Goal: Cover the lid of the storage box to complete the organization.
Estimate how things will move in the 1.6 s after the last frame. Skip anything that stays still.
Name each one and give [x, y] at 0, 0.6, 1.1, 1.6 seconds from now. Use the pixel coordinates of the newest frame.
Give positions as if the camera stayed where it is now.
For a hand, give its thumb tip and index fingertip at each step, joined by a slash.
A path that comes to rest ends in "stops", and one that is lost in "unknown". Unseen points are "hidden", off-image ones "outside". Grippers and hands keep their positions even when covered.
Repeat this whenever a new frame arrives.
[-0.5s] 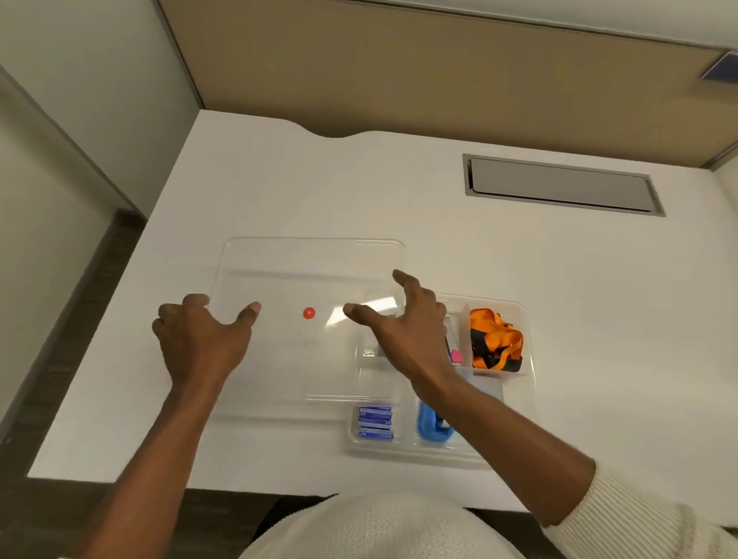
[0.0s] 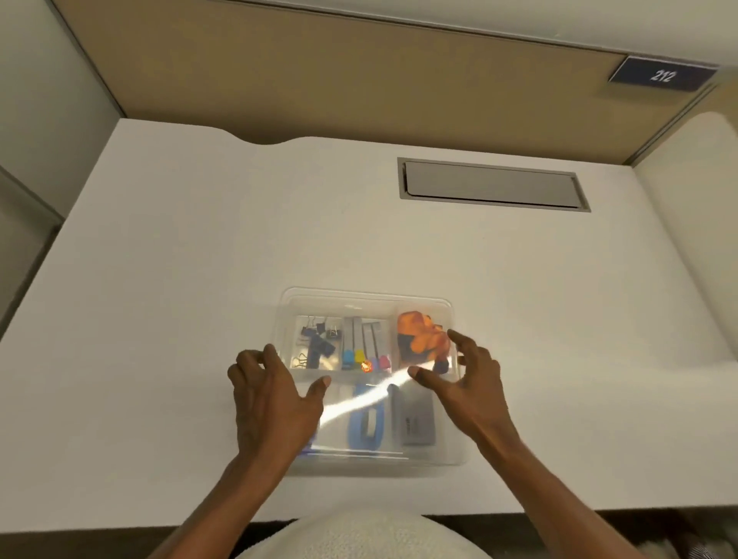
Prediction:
left hand: [326, 377]/[272, 352] [330, 391]/[284, 367] [317, 388]/[274, 340] [342, 392]/[299, 322]
right hand: [414, 368]/[445, 330] [403, 391]/[434, 346] [405, 391]/[442, 341] [403, 368]/[439, 319]

